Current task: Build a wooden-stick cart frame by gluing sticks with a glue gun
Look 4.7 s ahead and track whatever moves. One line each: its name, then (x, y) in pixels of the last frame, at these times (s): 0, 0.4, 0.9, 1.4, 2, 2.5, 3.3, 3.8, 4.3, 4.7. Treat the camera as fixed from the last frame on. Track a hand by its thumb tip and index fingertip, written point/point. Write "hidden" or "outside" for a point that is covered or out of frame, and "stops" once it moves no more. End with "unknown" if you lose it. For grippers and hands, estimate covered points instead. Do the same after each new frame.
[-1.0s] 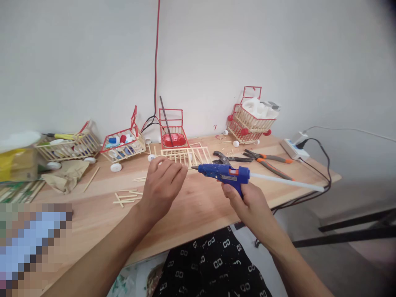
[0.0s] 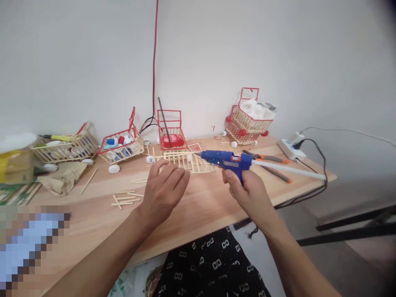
blue hot glue gun: (230, 162) (225, 159) (224, 158) (226, 158) (257, 151) (274, 157) stops
ladder-like wooden stick frame: (187, 163) (189, 164) (188, 164) (188, 164) (176, 155) (176, 151) (128, 129) (125, 126) (121, 124) (128, 125)
bunch of short wooden sticks: (125, 199) (125, 199) (125, 199) (125, 199) (125, 199) (125, 199) (125, 199) (117, 202) (141, 197) (159, 192)
left hand: (186, 179)/(191, 176) (188, 180)/(194, 178) (188, 180)/(193, 178) (188, 181)/(192, 177) (173, 169)/(180, 166) (171, 164)/(176, 161) (122, 140)/(123, 135) (111, 138)/(113, 135) (108, 136)/(109, 133) (114, 139)/(116, 135)
right hand: (226, 171)/(225, 180) (223, 167)/(221, 172) (222, 167)/(220, 171) (223, 168)/(221, 172) (256, 161)/(259, 142) (274, 161)/(278, 145) (166, 185)/(159, 186) (114, 195)/(129, 188) (134, 199)/(132, 198) (162, 196)/(165, 194)

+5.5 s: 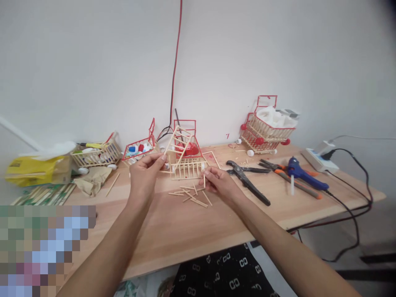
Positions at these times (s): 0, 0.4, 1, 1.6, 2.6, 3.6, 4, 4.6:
ladder-like wooden stick frame: (176, 147) (186, 156) (190, 154) (188, 156) (193, 157) stops
short wooden stick: (204, 178) (205, 170) (191, 166) (196, 165) (193, 168) stops
left hand: (166, 156)/(165, 154) (179, 163)/(177, 163) (182, 165)/(180, 165) (182, 165)/(180, 166) (186, 167)/(185, 169) (187, 169)/(185, 170) (188, 170)/(187, 172) (187, 169)/(186, 173)
right hand: (202, 172)/(202, 178) (208, 172)/(205, 172) (195, 167)/(192, 168) (204, 164)/(201, 168) (200, 167)/(200, 174) stops

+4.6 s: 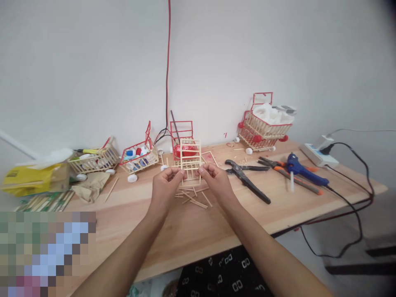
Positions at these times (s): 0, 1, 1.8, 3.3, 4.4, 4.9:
blue hot glue gun: (299, 168) (299, 168) (299, 168) (299, 168) (297, 166) (295, 158)
ladder-like wooden stick frame: (191, 158) (190, 159) (190, 159) (190, 157) (197, 160) (199, 159)
right hand: (199, 169)/(199, 174) (199, 170)/(199, 176) (198, 169)/(198, 176) (217, 159)/(207, 164) (295, 173)/(303, 171) (280, 168)/(274, 166)

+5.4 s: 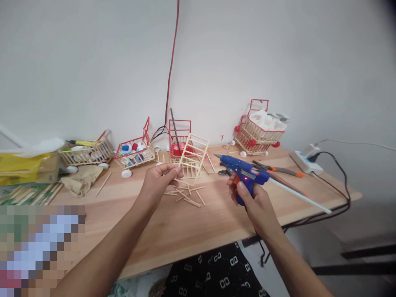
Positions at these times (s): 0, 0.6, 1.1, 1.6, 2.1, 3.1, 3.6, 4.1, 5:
blue hot glue gun: (246, 173) (225, 168) (233, 170) (216, 177) (215, 177) (232, 177) (231, 178) (240, 171) (287, 170)
right hand: (238, 182)/(232, 179) (212, 176)/(211, 173) (224, 180)/(216, 184) (210, 187)/(207, 199) (209, 187)/(209, 201) (225, 187)/(226, 202) (224, 187)/(222, 198) (231, 179)/(230, 189) (286, 175)/(288, 173)

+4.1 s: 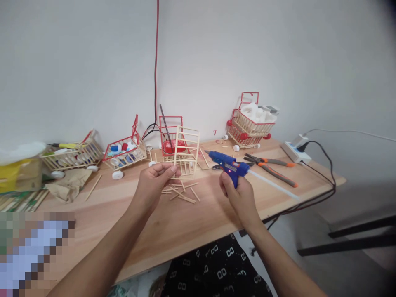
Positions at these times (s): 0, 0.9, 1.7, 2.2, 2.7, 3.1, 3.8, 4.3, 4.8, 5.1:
blue hot glue gun: (231, 166) (278, 162) (283, 164) stops
ladder-like wooden stick frame: (186, 149) (189, 150) (196, 152) (203, 173) (219, 175) (217, 174) (211, 175) (209, 176) stops
short wooden stick: (185, 160) (188, 161) (192, 165) hidden hidden hidden hidden hidden hidden hidden
left hand: (178, 168)/(178, 169) (180, 169)/(178, 167) (182, 172)/(182, 172) (186, 175)/(186, 181) (197, 167)/(198, 174) (203, 167)/(201, 171) (200, 166)/(201, 170) (199, 167)/(201, 171) (203, 166)/(204, 163) (200, 167)/(204, 162)
right hand: (223, 174)/(223, 184) (277, 166)/(278, 164) (232, 146)/(221, 146) (226, 143)/(219, 138) (216, 172)/(208, 161) (213, 176)/(214, 169) (213, 173)/(216, 173) (210, 176)/(211, 174) (211, 176)/(215, 175) (211, 179)/(215, 177)

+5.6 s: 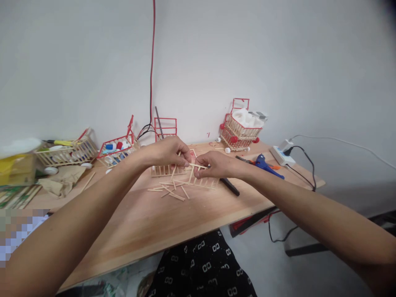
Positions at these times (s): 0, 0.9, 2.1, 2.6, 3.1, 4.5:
ladder-like wooden stick frame: (196, 176) (187, 167) (177, 145) (177, 144) (176, 144) (177, 151)
left hand: (188, 167)/(188, 167) (177, 160)/(177, 162) (166, 141)/(164, 142) (165, 140)/(164, 141) (164, 140)/(163, 140) (165, 143)/(163, 145)
right hand: (198, 176)/(200, 176) (227, 130)/(219, 123) (190, 184)/(187, 188) (203, 177)/(195, 177) (213, 180)/(211, 191) (266, 169)/(271, 167)

